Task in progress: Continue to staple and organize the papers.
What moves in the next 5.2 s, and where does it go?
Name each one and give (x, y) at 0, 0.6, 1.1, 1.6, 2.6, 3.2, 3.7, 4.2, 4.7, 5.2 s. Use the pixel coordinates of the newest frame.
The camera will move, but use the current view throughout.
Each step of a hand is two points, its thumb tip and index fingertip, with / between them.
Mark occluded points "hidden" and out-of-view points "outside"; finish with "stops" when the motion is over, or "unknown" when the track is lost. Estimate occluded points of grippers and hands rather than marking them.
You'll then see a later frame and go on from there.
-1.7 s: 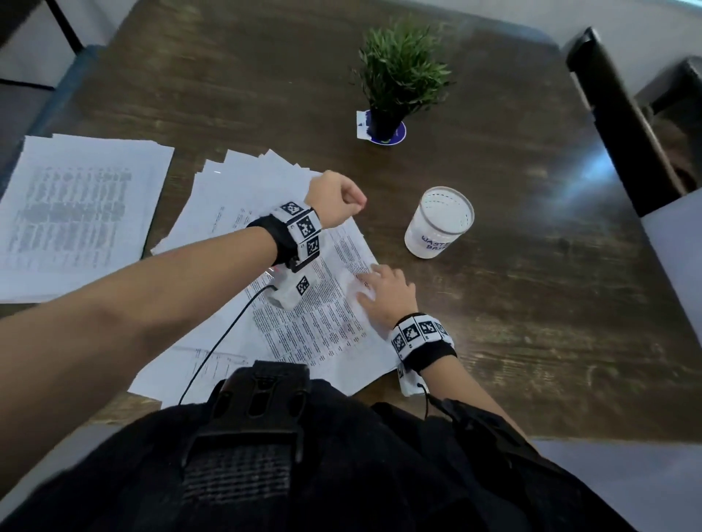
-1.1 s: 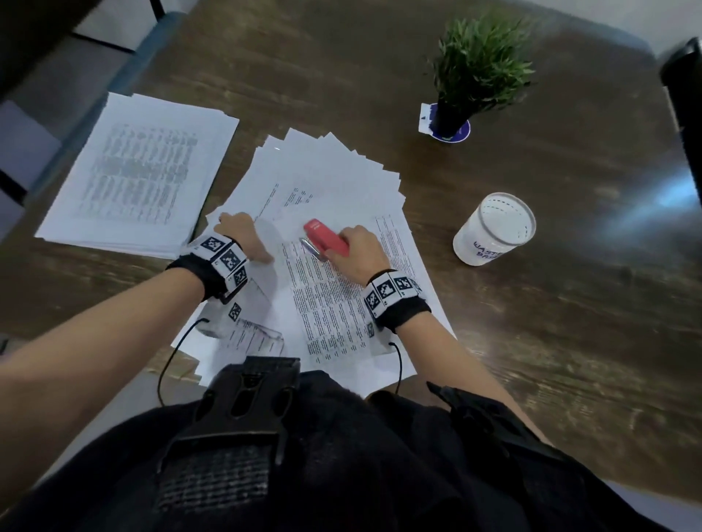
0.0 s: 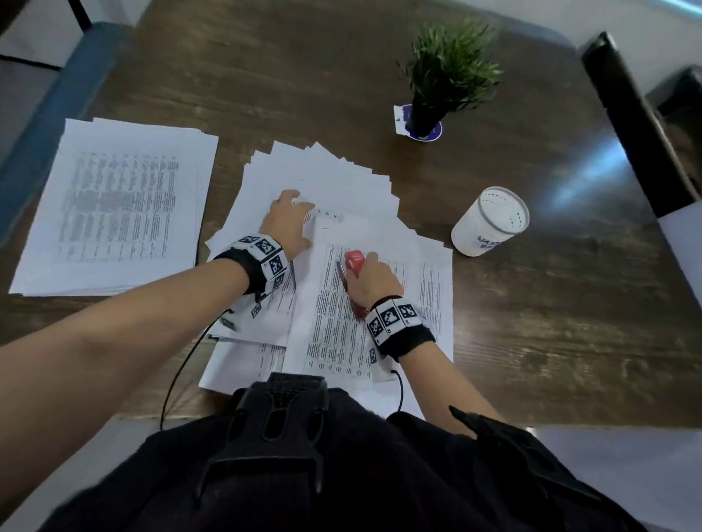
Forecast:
red stapler: (354, 264) (324, 231) (313, 212) (292, 187) (313, 221) stops
left hand: (309, 244)/(310, 209) (314, 257)/(315, 233) (315, 257)/(318, 241) (314, 254)/(312, 246) (302, 240)/(295, 227) (322, 230)/(314, 223) (312, 220)/(312, 227) (309, 212)/(313, 216) (320, 198)/(317, 205) (322, 201)/(315, 208)
right hand: (348, 268)/(367, 264) (332, 237)/(352, 235) (329, 230)/(346, 232) (325, 220)/(344, 221) (323, 226)/(322, 229) (332, 218)/(337, 223) (326, 215)/(328, 225) (334, 221)/(334, 224) (331, 210)/(335, 228) (329, 214)/(329, 223)

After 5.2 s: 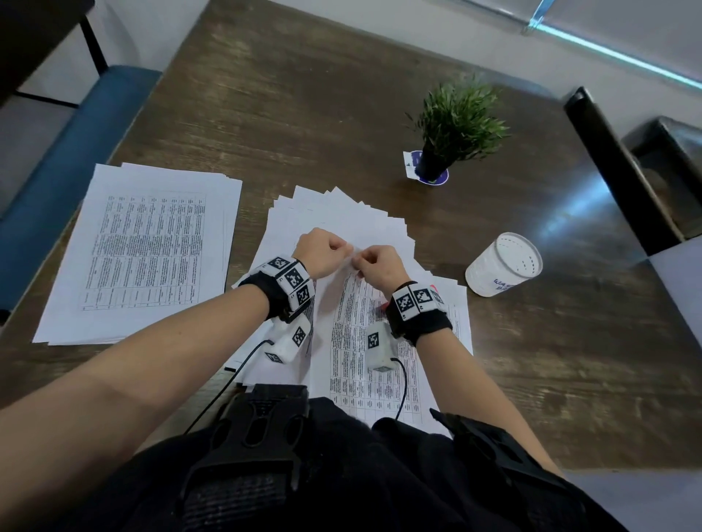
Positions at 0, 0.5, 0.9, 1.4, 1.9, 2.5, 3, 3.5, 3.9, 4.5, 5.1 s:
red stapler: (422, 306) (422, 306) (422, 306) (421, 315) (439, 295) (463, 328) (463, 328) (463, 328) (444, 309) (469, 252) (502, 215)
set of printed sheets: (360, 346) (363, 338) (372, 338) (373, 340) (334, 258) (384, 161) (375, 184) (344, 193) (361, 221) (341, 246) (360, 194)
left hand: (350, 247)/(344, 254) (339, 244)/(327, 253) (329, 257)/(321, 270) (336, 278)/(306, 253) (318, 192)/(296, 177) (352, 164)/(334, 135) (359, 149)/(334, 114) (311, 170)/(312, 162) (325, 193)/(325, 187) (309, 213)/(301, 202) (328, 177)/(323, 167)
right hand: (355, 259)/(357, 268) (392, 241)/(388, 245) (521, 254)/(512, 255) (411, 294)/(403, 282) (420, 282)/(435, 272) (408, 182)/(443, 167) (417, 174)/(435, 153) (417, 261)/(425, 252) (439, 296)/(435, 282) (456, 213)/(450, 217) (417, 195)/(452, 179)

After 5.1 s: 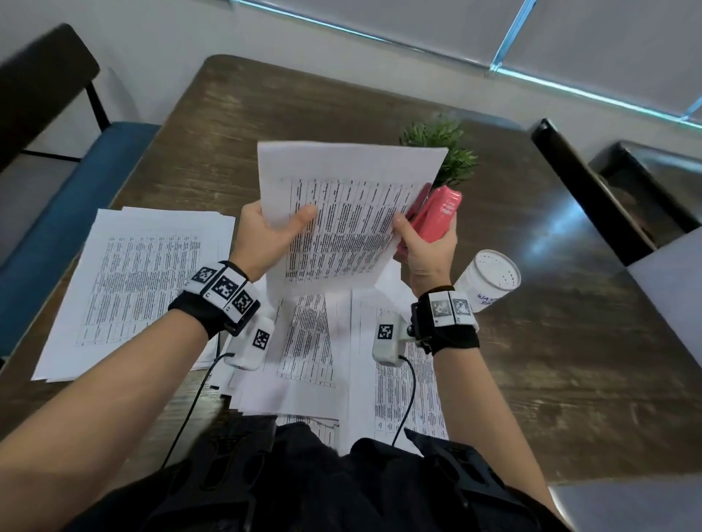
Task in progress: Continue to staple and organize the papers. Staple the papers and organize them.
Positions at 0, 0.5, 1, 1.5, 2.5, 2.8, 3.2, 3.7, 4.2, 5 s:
red stapler: (434, 217) (432, 216) (442, 214) (450, 141) (401, 214) (364, 275) (358, 282) (351, 290) stops
set of printed sheets: (340, 219) (349, 209) (346, 230) (337, 277) (296, 303) (268, 296) (270, 263) (222, 262) (163, 254) (148, 272)
left hand: (312, 206)/(306, 198) (321, 186)/(315, 184) (320, 198)/(312, 190) (356, 236)/(329, 238) (277, 234)/(271, 232) (241, 236)/(243, 238) (203, 209)/(215, 213) (141, 220)/(152, 223) (69, 304)/(74, 314) (92, 326)/(63, 322)
right hand: (394, 219)/(424, 203) (400, 220)/(425, 209) (421, 208)/(440, 203) (428, 124)/(441, 127) (397, 202)/(411, 210) (359, 261)/(369, 277) (334, 243)/(329, 267) (288, 282)/(289, 276) (228, 265)/(234, 271) (172, 334)/(207, 308)

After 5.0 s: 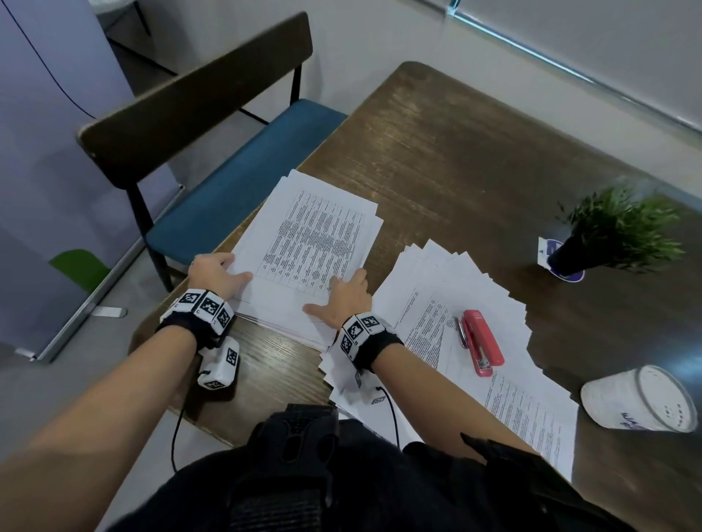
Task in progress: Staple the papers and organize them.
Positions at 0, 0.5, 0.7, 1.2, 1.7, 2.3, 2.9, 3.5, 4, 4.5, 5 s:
red stapler: (480, 341) (480, 341) (480, 341) (480, 341) (480, 341) (480, 341) (480, 341) (480, 341) (480, 341) (480, 341) (516, 336)
set of printed sheets: (513, 408) (513, 408) (513, 408) (513, 408) (513, 408) (533, 496) (629, 517) outside outside (542, 291) (529, 268)
left hand: (251, 273)/(232, 259) (264, 285)/(243, 260) (267, 286)/(259, 263) (283, 291)/(285, 280) (363, 328)/(371, 319) (404, 375)/(415, 356) (405, 375)/(415, 358) (451, 377)/(444, 339) (534, 336)/(503, 309) (482, 219)/(471, 217) (457, 201)/(445, 206)
right hand: (304, 307)/(336, 295) (419, 305)/(439, 291) (491, 329)/(509, 334) (491, 335)/(483, 346) (505, 405)/(576, 442) (507, 415)/(556, 439) (633, 409)/(640, 413) outside (676, 340)/outside (541, 315)/(539, 312) (508, 335)/(506, 347)

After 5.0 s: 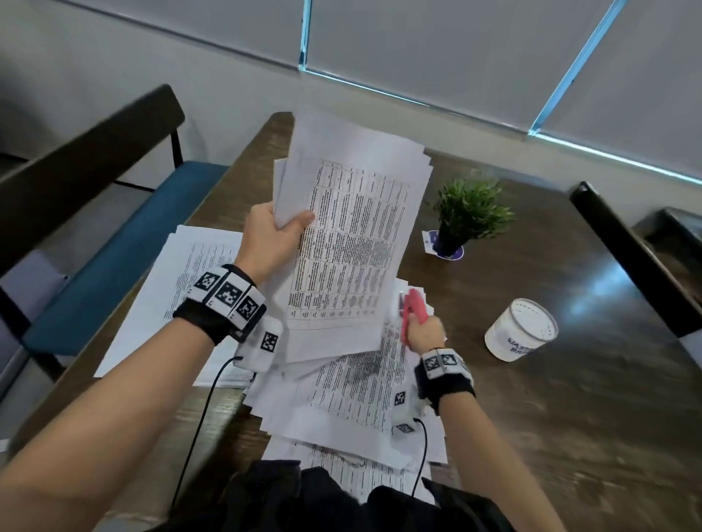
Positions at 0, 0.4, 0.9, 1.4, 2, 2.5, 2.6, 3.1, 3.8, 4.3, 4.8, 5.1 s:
red stapler: (414, 314) (485, 314) (437, 327) (403, 346) (417, 350) (416, 346) (416, 344) (411, 333) (409, 347) (401, 353) (399, 368) (404, 371)
set of printed sheets: (349, 241) (352, 335) (377, 391) (403, 438) stops
left hand: (312, 211)/(304, 218) (312, 297)/(308, 286) (344, 371)/(336, 341) (367, 349)/(369, 322) (391, 385)/(394, 341) (393, 391)/(395, 342) (392, 391)/(395, 342) (392, 391)/(395, 342) (394, 388)/(393, 339) (401, 363)/(393, 349) (385, 362)/(387, 362) (380, 343)/(382, 349)
right hand: (408, 315)/(412, 327) (480, 313)/(479, 319) (432, 329)/(433, 330) (406, 357)/(412, 356) (410, 349)/(425, 350) (413, 346)/(424, 348) (412, 344)/(423, 345) (408, 331)/(420, 335) (407, 326)/(414, 338) (416, 330)/(408, 346) (410, 341)/(409, 362) (404, 342)/(412, 362)

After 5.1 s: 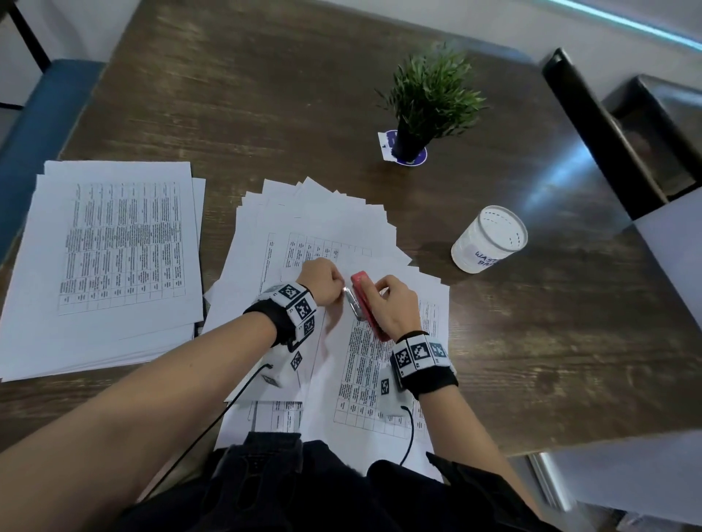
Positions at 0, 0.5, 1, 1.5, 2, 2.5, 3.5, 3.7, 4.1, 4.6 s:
red stapler: (367, 304) (393, 301) (393, 301) (393, 301) (385, 287) (364, 267) (364, 261) (365, 261) (356, 244) (374, 267)
left hand: (338, 279)/(342, 284) (416, 222)/(421, 225) (497, 213)/(506, 216) (420, 245)/(430, 246) (354, 296)/(345, 262) (355, 301)/(344, 267) (355, 303)/(343, 271) (351, 300)/(343, 276) (352, 300)/(340, 279) (353, 300)/(343, 265)
right hand: (364, 275)/(375, 295) (423, 288)/(416, 295) (431, 308)/(429, 302) (430, 300)/(428, 297) (388, 293)/(399, 290) (365, 272)/(377, 265) (369, 267)/(377, 258) (364, 262)/(377, 260) (351, 245)/(367, 242) (367, 262)/(381, 267)

